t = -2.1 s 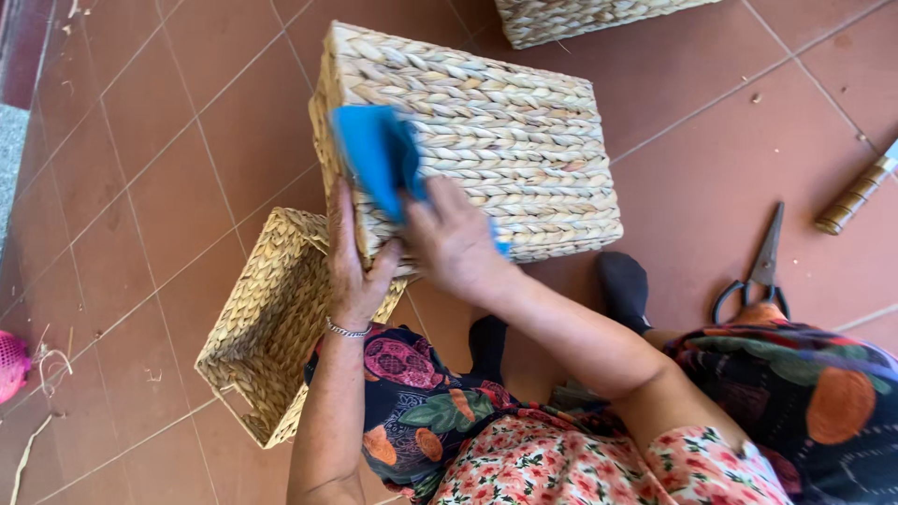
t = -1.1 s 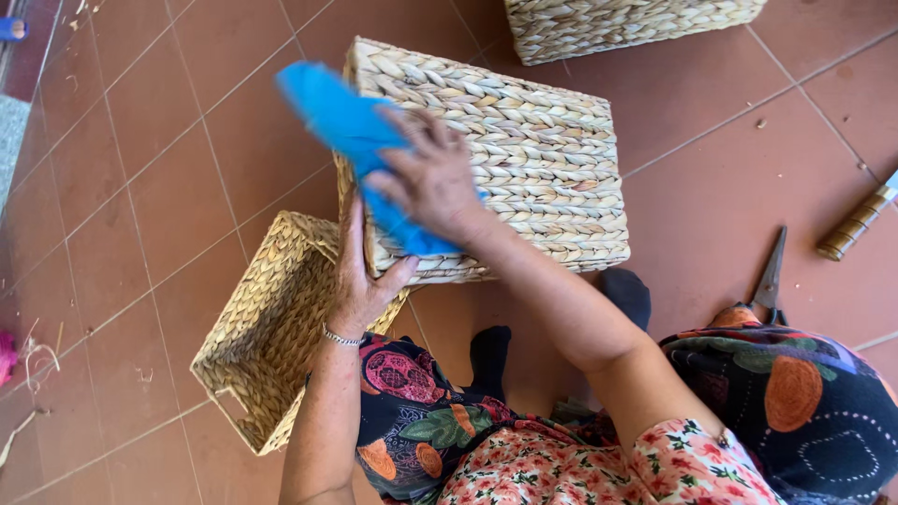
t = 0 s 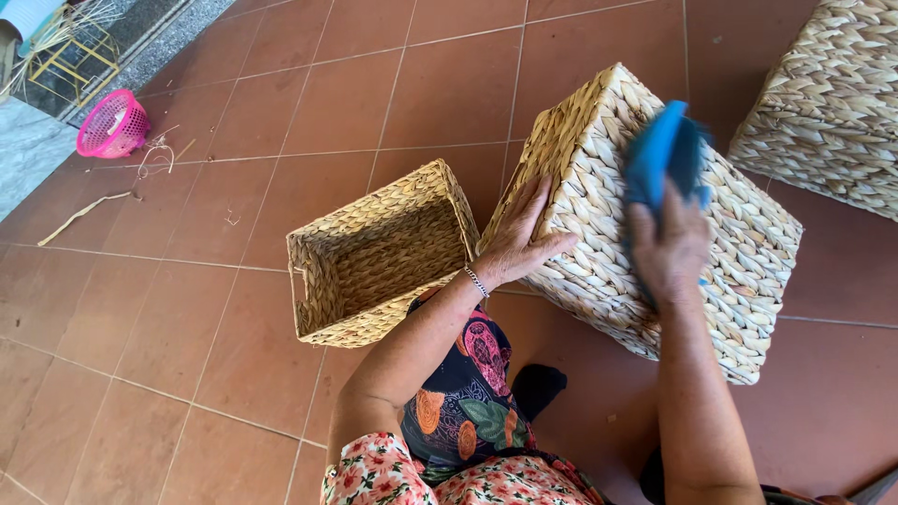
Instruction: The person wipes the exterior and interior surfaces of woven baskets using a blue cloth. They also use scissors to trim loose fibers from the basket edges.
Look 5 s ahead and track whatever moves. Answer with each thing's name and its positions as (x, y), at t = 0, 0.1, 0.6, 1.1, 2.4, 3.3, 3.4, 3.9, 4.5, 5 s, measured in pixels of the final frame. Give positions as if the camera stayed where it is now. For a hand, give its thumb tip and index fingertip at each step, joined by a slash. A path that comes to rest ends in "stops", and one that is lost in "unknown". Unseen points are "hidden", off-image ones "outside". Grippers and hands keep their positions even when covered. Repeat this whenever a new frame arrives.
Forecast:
large pale woven basket: (638, 224) (638, 222) (651, 223) (670, 178) (676, 225) (718, 232) (703, 226) (680, 209) (660, 218) (656, 231)
blue cloth: (665, 166) (708, 176) (807, 280) (796, 292) (730, 198) (658, 165) (752, 166) (873, 270) (833, 223) (756, 158)
left hand: (574, 240)/(544, 172) (572, 240)/(544, 172) (569, 241)/(542, 172) (543, 258)/(550, 181) (554, 223)/(550, 164) (564, 235)/(567, 170) (562, 231)/(565, 166) (573, 246)/(576, 168) (618, 267)/(618, 179) (599, 241)/(594, 170)
right hand: (634, 205)/(657, 174) (670, 211)/(698, 185) (786, 271)/(808, 272) (800, 281)/(821, 270) (701, 228)/(724, 212) (630, 202)/(665, 169) (711, 204)/(744, 182) (873, 266)/(869, 267) (819, 242)/(825, 242) (717, 202)/(750, 185)

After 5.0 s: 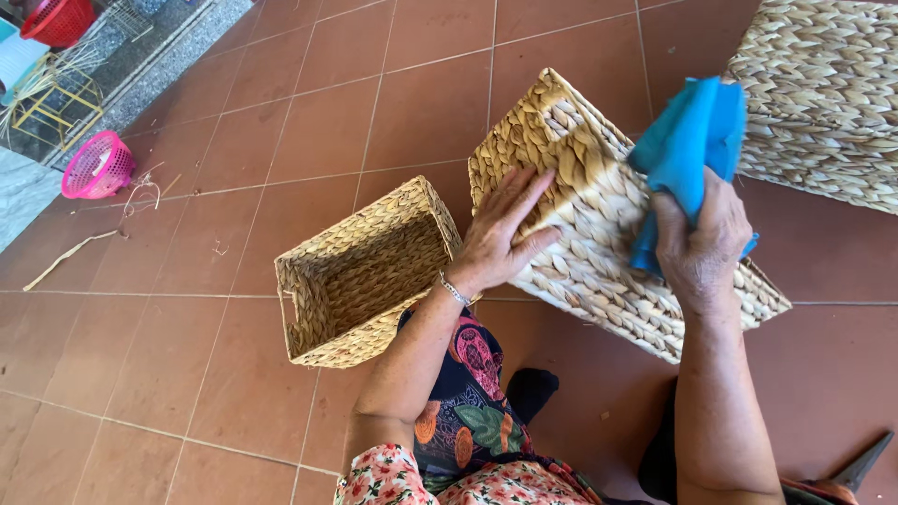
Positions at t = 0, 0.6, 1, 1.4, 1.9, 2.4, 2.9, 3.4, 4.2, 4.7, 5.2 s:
large pale woven basket: (610, 224) (599, 218) (599, 223) (592, 211) (606, 206) (588, 178) (590, 181) (567, 194) (560, 181) (562, 191) (563, 182)
blue cloth: (690, 151) (788, 241) (630, 143) (778, 231) (791, 272) (684, 304) (573, 181) (602, 108) (604, 278) (721, 268) (662, 293)
left hand: (560, 238)/(549, 173) (537, 214)/(524, 157) (539, 220)/(528, 162) (516, 202)/(502, 150) (532, 219)/(524, 153) (557, 217)/(542, 153) (539, 208)/(545, 169) (535, 215)/(547, 176) (498, 198)/(485, 156) (506, 210)/(493, 160) (511, 208)/(502, 159)
right hand: (662, 194)/(688, 176) (776, 252)/(785, 252) (603, 181)/(632, 163) (755, 248)/(772, 243) (806, 258)/(812, 250) (680, 298)/(703, 298) (564, 197)/(585, 163) (587, 122)/(611, 96) (598, 295)/(613, 281) (716, 249)/(738, 251) (661, 283)/(692, 282)

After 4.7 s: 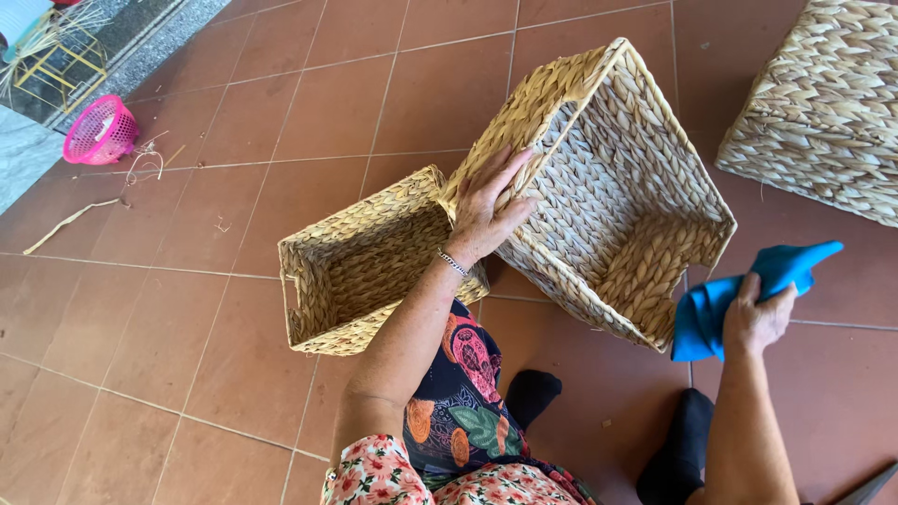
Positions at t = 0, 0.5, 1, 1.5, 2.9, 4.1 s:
large pale woven basket: (596, 194) (600, 184) (596, 196) (604, 187) (611, 209) (629, 248)
blue cloth: (744, 292) (677, 311) (629, 177) (691, 150) (697, 356) (753, 410)
left hand: (535, 207)/(528, 154) (542, 205)/(539, 153) (558, 231)/(559, 166) (544, 223)/(547, 167) (524, 181)/(499, 148) (492, 294)/(474, 253)
right hand: (741, 272)/(764, 277) (678, 300)/(710, 303) (614, 197)/(630, 176) (715, 120)/(778, 97) (721, 327)/(718, 314) (735, 394)/(791, 362)

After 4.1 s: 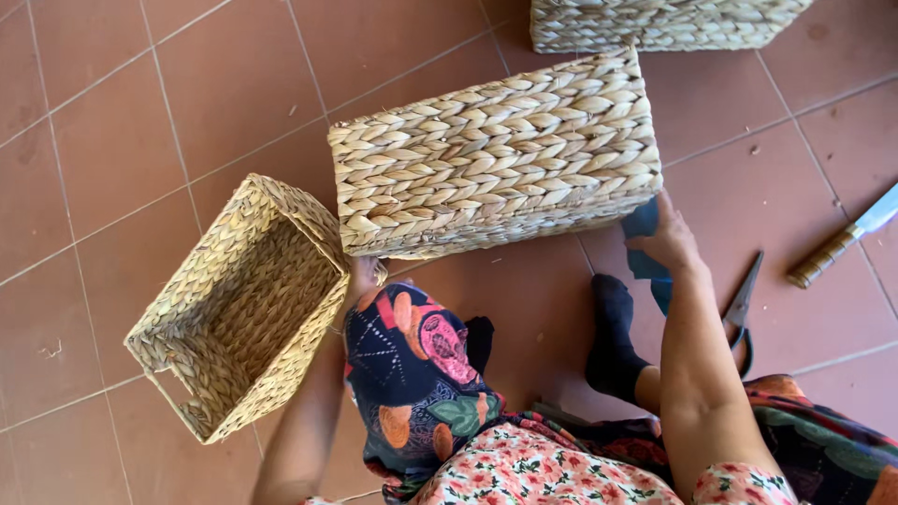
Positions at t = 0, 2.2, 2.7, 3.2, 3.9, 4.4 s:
large pale woven basket: (494, 157) outside outside hidden hidden hidden
smaller golden woven basket: (239, 309) (239, 309) (239, 309) (239, 309) (282, 262) (325, 226)
blue cloth: (648, 245) hidden outside outside (699, 51) (665, 121)
left hand: (392, 264)/(358, 232) outside outside (367, 24)/(353, 9) (313, 342)/(280, 327) (377, 293)/(364, 299)

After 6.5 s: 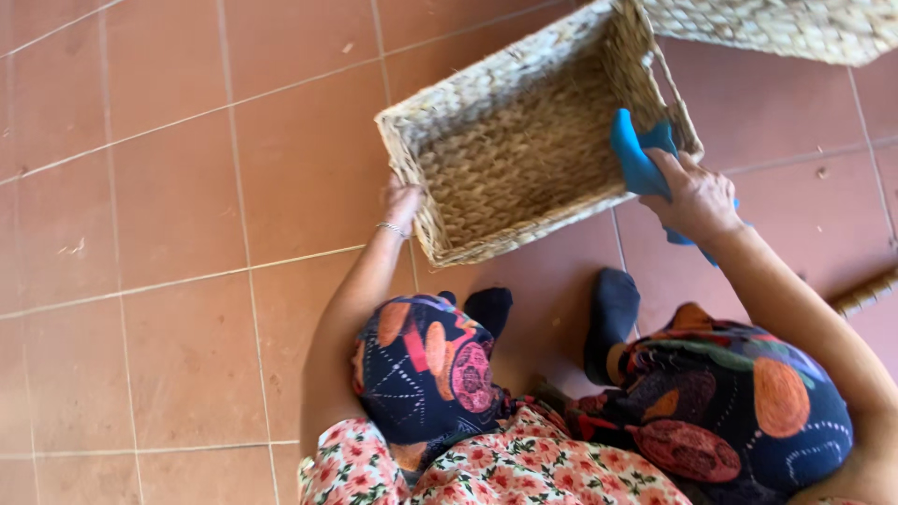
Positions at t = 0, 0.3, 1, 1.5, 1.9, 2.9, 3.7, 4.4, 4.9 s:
smaller golden woven basket: (533, 133) (556, 114) (618, 138) (570, 120) (547, 122) (538, 148) stops
blue cloth: (648, 161) (655, 175) (630, 158) (664, 172) stops
black-handled scissors: (761, 325) (761, 325) (761, 325) (761, 325) (761, 325) (771, 299) (699, 212) (682, 197) (674, 196)
left hand: (420, 185)/(409, 166) (416, 145)/(386, 95) (449, 153)/(450, 78) (436, 175)/(413, 134) (418, 182)/(392, 151) (416, 178)/(391, 140) (413, 174)/(389, 141) (414, 183)/(390, 146) (420, 180)/(396, 148)
right hand: (643, 202)/(650, 155) (649, 209)/(655, 172) (630, 199)/(634, 156) (806, 247)/(811, 246) (725, 301)/(752, 310) (738, 325)/(754, 330) (667, 277)/(672, 232) (662, 253)/(664, 213) (647, 251)/(656, 213)

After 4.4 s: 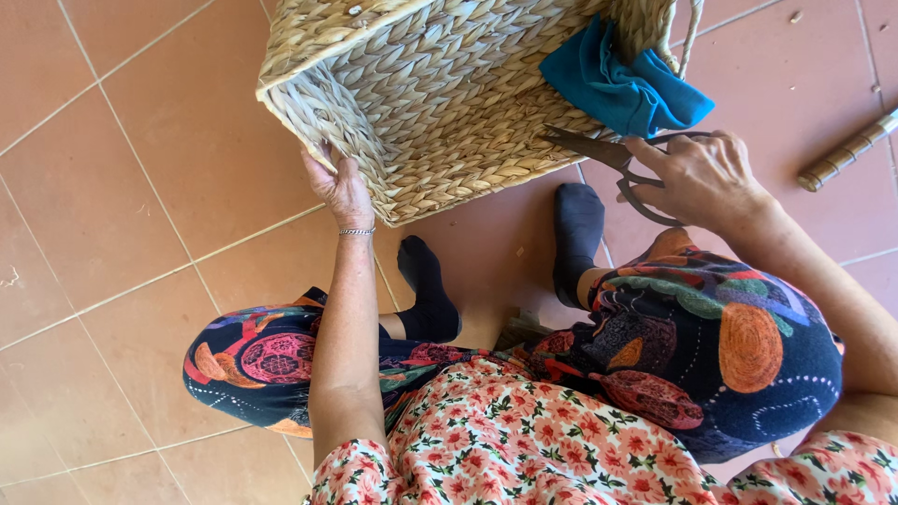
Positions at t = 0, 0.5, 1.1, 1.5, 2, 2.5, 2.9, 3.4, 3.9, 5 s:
smaller golden woven basket: (463, 95) (469, 94) (489, 95) (489, 94) (496, 93) (492, 98) (490, 83) (487, 87) (488, 90) (497, 66)
black-handled scissors: (617, 157) (607, 158) (513, 200) (512, 207) (477, 194) (480, 199) (486, 177) (491, 188) (478, 191) (538, 140)
left hand: (349, 163)/(308, 129) (354, 158)/(315, 129) (352, 139)/(315, 117) (378, 165)/(334, 148) (406, 200)/(391, 182) (389, 204)/(361, 199) (411, 192)/(419, 169) (414, 191)/(421, 178) (419, 195)/(425, 180) (444, 207)/(442, 174)
right hand: (635, 189)/(632, 139) (617, 191)/(623, 142) (555, 225)/(540, 177) (559, 227)/(541, 186) (514, 211)/(501, 168) (523, 210)/(507, 185) (510, 194)/(508, 166) (532, 216)/(524, 171) (522, 209)/(500, 170) (558, 172)/(568, 134)

